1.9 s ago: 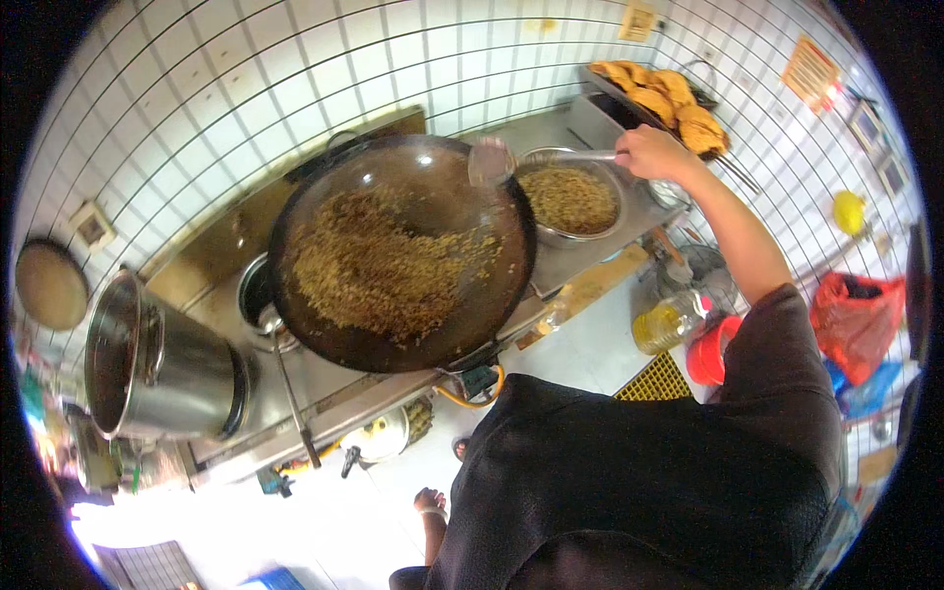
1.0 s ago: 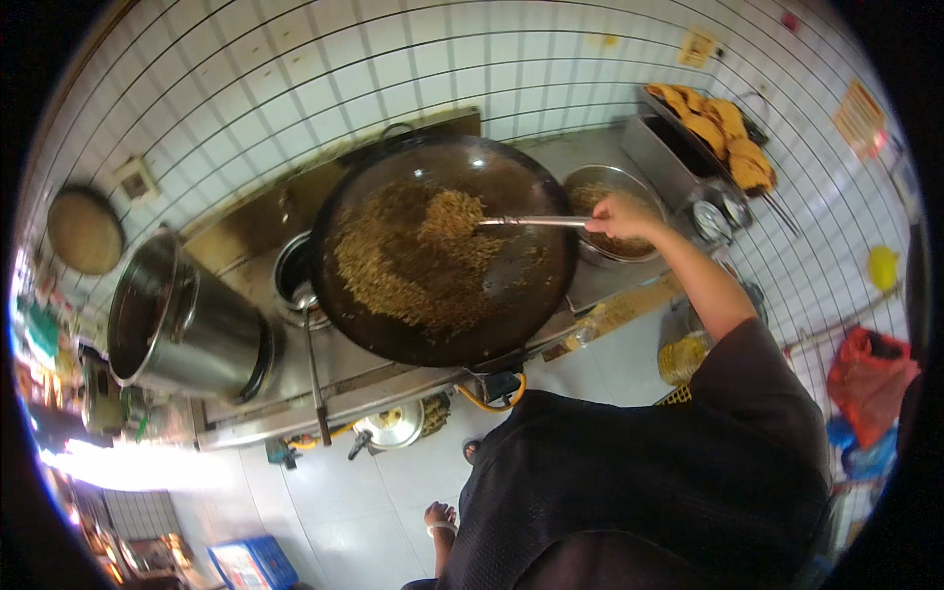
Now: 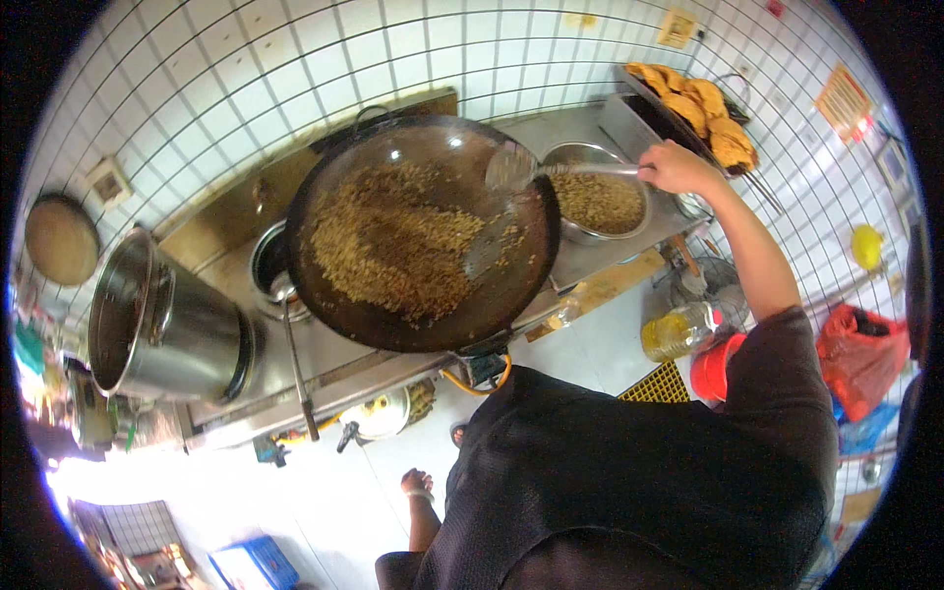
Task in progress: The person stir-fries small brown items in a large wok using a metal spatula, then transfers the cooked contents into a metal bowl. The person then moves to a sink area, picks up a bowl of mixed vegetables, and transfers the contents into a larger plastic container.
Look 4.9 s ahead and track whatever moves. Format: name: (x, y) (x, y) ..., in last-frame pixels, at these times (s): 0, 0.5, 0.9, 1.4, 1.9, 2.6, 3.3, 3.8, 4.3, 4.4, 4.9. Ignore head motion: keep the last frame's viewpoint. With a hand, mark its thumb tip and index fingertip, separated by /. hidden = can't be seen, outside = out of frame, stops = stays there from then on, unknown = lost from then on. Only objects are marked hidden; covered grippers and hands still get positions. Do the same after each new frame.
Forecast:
long-handled metal spatula: (572, 168) (463, 258) (499, 213) (643, 154) (556, 163) (488, 221) (648, 156) (560, 158) (446, 218) (451, 215) (552, 157)
left hand: (414, 469)/(416, 470) (453, 513)/(455, 514) (431, 491)/(430, 488) (417, 463)/(417, 462) (415, 470)/(416, 468) (454, 519)/(456, 519) (418, 460)/(421, 463) (415, 468)/(417, 466) (471, 521)/(472, 520) (476, 525)/(478, 525) (410, 466)/(413, 460)
right hand: (643, 172)/(651, 171) (502, 254)/(515, 247) (568, 218)/(577, 212) (698, 189)/(704, 185) (621, 163)/(630, 161) (542, 215)/(551, 220) (698, 191)/(702, 186) (619, 162)/(629, 158) (481, 220)/(495, 225) (488, 217)/(501, 222) (617, 175)/(621, 184)

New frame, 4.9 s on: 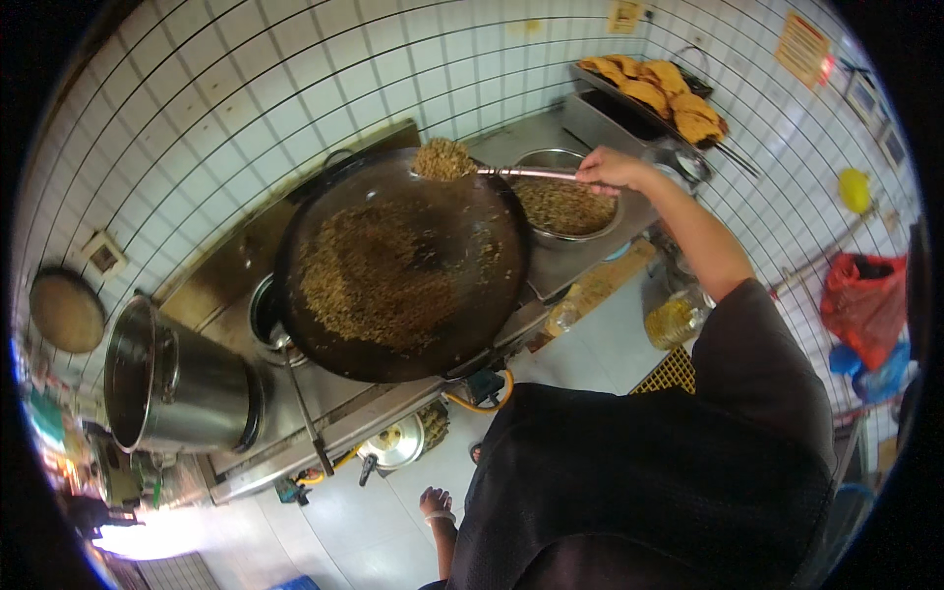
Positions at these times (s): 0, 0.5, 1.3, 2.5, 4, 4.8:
long-handled metal spatula: (513, 171) (619, 155) (444, 273) (627, 168) (491, 175) (371, 151)
left hand: (429, 490)/(432, 484) (452, 489)/(452, 491) (480, 534)/(481, 531) (436, 485)/(441, 488) (439, 491)/(439, 488) (497, 508)/(495, 505)
right hand: (580, 176)/(586, 185) (675, 173)/(675, 163) (480, 259)/(491, 253) (678, 208)/(679, 199) (549, 152)/(554, 149) (387, 131)/(385, 128)

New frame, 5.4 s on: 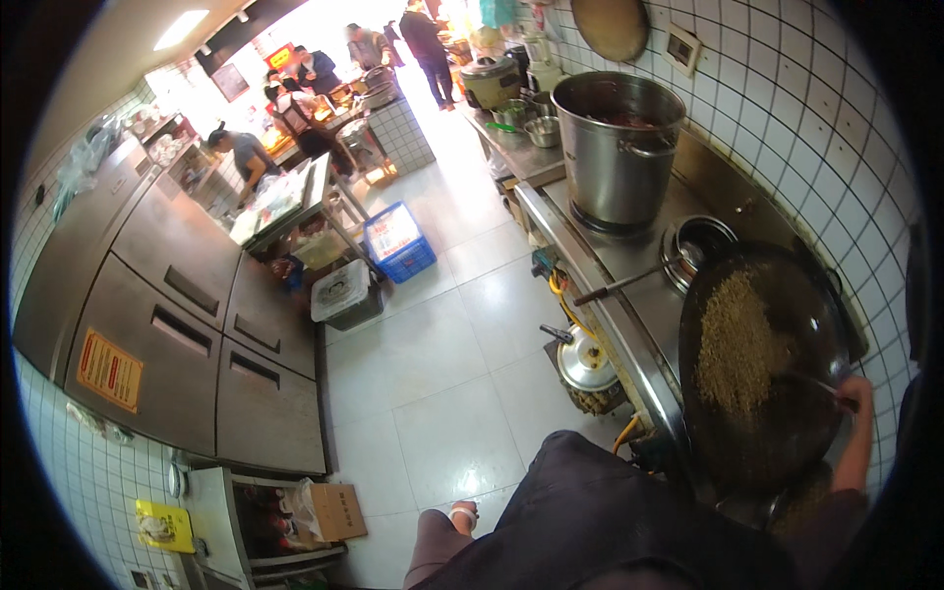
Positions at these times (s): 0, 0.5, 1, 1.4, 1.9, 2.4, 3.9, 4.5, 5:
long-handled metal spatula: (814, 383) (788, 382) (844, 486) (811, 563) (800, 461) (782, 411) (756, 395) (820, 470) (824, 558)
left hand: (476, 501)/(480, 502) (512, 403)/(515, 401) (529, 401)/(531, 402) (551, 391)/(551, 393) (517, 409)/(518, 412) (495, 429)/(496, 432) (480, 446)/(482, 450) (540, 385)/(545, 384) (545, 401)/(542, 404)
right hand: (836, 399)/(839, 404) (794, 429)/(790, 440) (819, 549)/(813, 549) unknown

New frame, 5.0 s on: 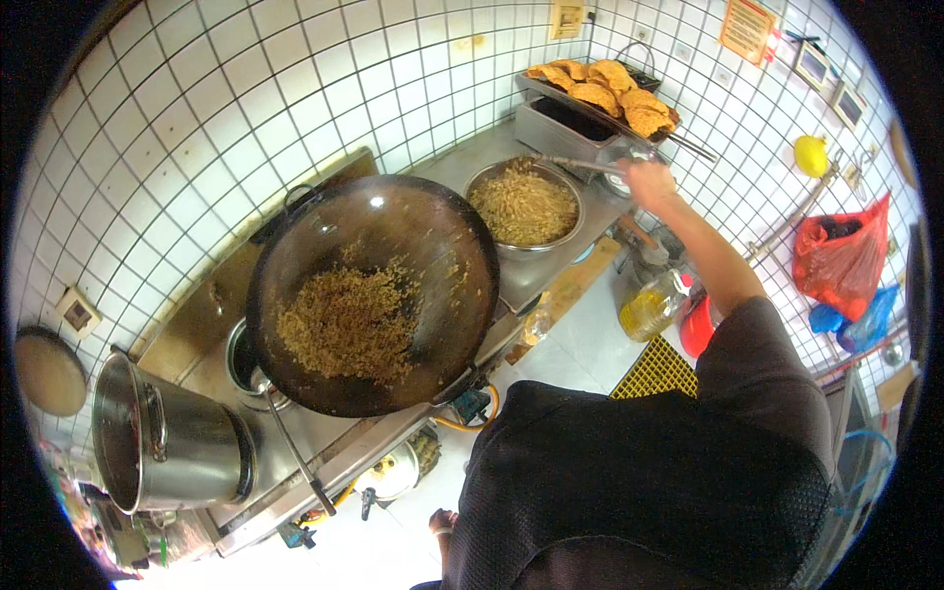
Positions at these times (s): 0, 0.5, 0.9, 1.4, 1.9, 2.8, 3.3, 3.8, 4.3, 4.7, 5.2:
long-handled metal spatula: (575, 162) (481, 274) (400, 305) (488, 199) (570, 162) (397, 268) (508, 167) (556, 147) (422, 231) (359, 280) (472, 180)
left hand: (440, 507)/(443, 509) (452, 530)/(450, 526) (508, 556)/(509, 556) (426, 514)/(429, 507) (440, 511)/(441, 513) (504, 553)/(506, 551) (418, 512)/(418, 506) (445, 514)/(448, 519) (458, 537)/(456, 534) (517, 555)/(520, 555) (420, 515)/(422, 510)
right hand: (626, 178)/(627, 169) (508, 221)/(517, 220) (439, 282)/(444, 285) (556, 191)/(555, 198) (621, 178)/(621, 166) (443, 249)/(449, 254) (572, 174)/(572, 181) (620, 170)/(621, 161) (455, 203)/(465, 200) (403, 263)/(407, 268) (544, 180)/(545, 187)

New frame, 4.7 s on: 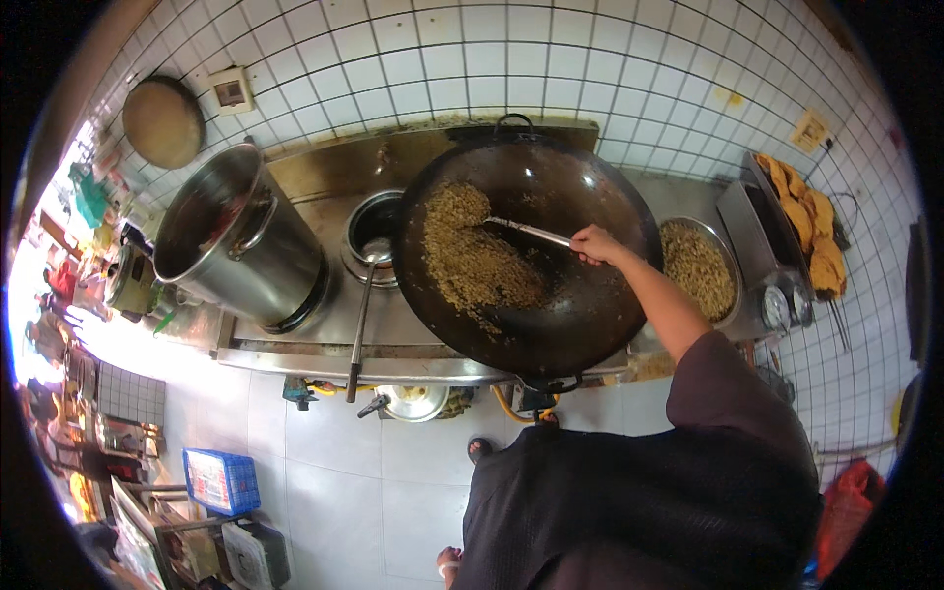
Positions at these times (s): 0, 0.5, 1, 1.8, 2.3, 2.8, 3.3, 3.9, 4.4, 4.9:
long-handled metal spatula: (525, 229) (681, 221) (761, 257) (615, 218) (648, 221) (609, 296) (530, 279) (540, 266) (634, 237) (752, 287)
left hand: (452, 537)/(454, 539) (412, 448)/(417, 446) (434, 456)/(436, 459) (438, 500)/(439, 500) (443, 517)/(444, 515) (437, 516)/(439, 514) (444, 523)/(446, 522) (426, 504)/(427, 504) (432, 484)/(433, 478) (428, 455)/(427, 459)
right hand: (572, 243)/(572, 249) (735, 265)/(730, 271) (805, 312)/(803, 297) (644, 201)/(642, 197) (663, 196)/(666, 189) (635, 247)/(664, 238) (580, 273)/(609, 269) (587, 280)/(589, 276) (689, 277)/(687, 272) (774, 339)/(779, 333)

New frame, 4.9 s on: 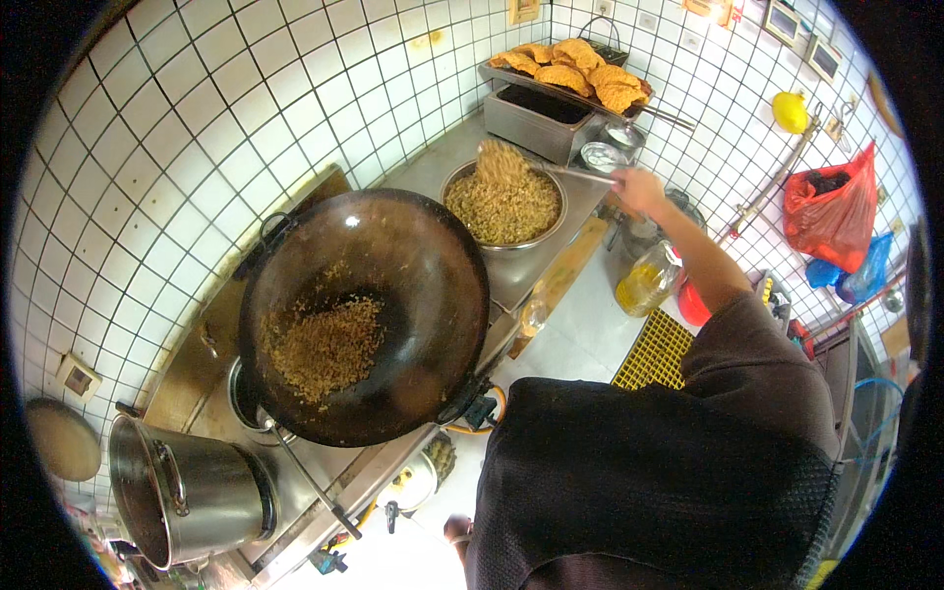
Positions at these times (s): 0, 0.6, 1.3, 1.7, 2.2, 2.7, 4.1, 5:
long-handled metal spatula: (561, 170) (440, 167) (272, 232) (273, 256) (334, 231) (357, 307) (439, 183) (430, 235)
left hand: (461, 513)/(464, 517) (468, 525)/(469, 522) (563, 544)/(565, 541) (555, 544)/(555, 540) (546, 555)/(545, 552) (518, 554)/(518, 551) (466, 525)/(467, 522) (497, 546)/(497, 542)
right hand: (617, 188)/(617, 179) (519, 155)/(515, 146) (292, 190)/(294, 192) (281, 206)/(284, 209) (351, 188)/(350, 179) (393, 273)/(397, 272) (506, 152)/(504, 146) (453, 224)/(453, 225)

